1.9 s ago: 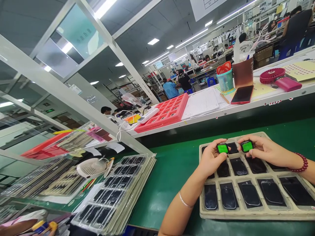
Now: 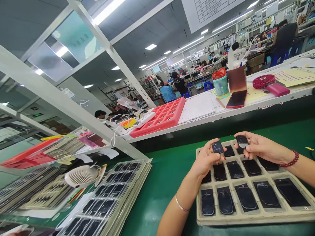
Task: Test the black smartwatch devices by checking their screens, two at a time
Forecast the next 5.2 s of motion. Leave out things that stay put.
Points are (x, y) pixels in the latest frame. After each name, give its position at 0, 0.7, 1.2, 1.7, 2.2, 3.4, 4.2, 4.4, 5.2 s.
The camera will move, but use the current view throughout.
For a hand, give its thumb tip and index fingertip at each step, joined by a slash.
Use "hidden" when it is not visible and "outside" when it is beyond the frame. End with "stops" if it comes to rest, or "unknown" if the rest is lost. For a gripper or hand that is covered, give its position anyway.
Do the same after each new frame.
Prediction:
black smartwatch: (217, 147) (221, 151) (222, 152) (222, 153) (220, 154) (219, 150) (274, 231) (235, 159) (232, 154)
black smartwatch: (242, 142) (244, 148) (244, 149) (244, 149) (244, 149) (244, 150) (281, 171) outside (253, 146)
left hand: (223, 154)/(219, 140) (226, 155)/(224, 143) (227, 158)/(226, 146) (228, 161)/(227, 147) (227, 154)/(226, 150) (222, 161)/(219, 144) outside/(273, 205) (244, 175)/(235, 150) (237, 153)/(234, 147)
right hand: (243, 148)/(235, 138) (240, 155)/(234, 146) (240, 155)/(235, 149) (239, 155)/(235, 149) (240, 154)/(235, 149) (242, 158)/(235, 151) (299, 175)/(257, 162) unknown

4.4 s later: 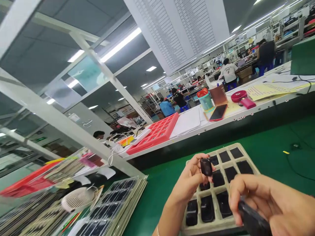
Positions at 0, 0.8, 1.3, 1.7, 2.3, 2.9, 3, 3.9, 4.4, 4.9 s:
black smartwatch: (206, 167) (210, 163) (183, 199) (192, 179) (200, 160) (203, 157) (203, 159) (207, 162) (208, 162) (205, 162)
black smartwatch: (254, 220) (226, 155) (226, 153) (227, 152) (228, 151) (225, 149) (225, 149) (222, 156) (222, 157) (224, 158)
left hand: (211, 180)/(208, 159) (213, 162)/(213, 156) (173, 220)/(189, 174) unknown
right hand: outside/(234, 209) (224, 158)/(217, 151) unknown

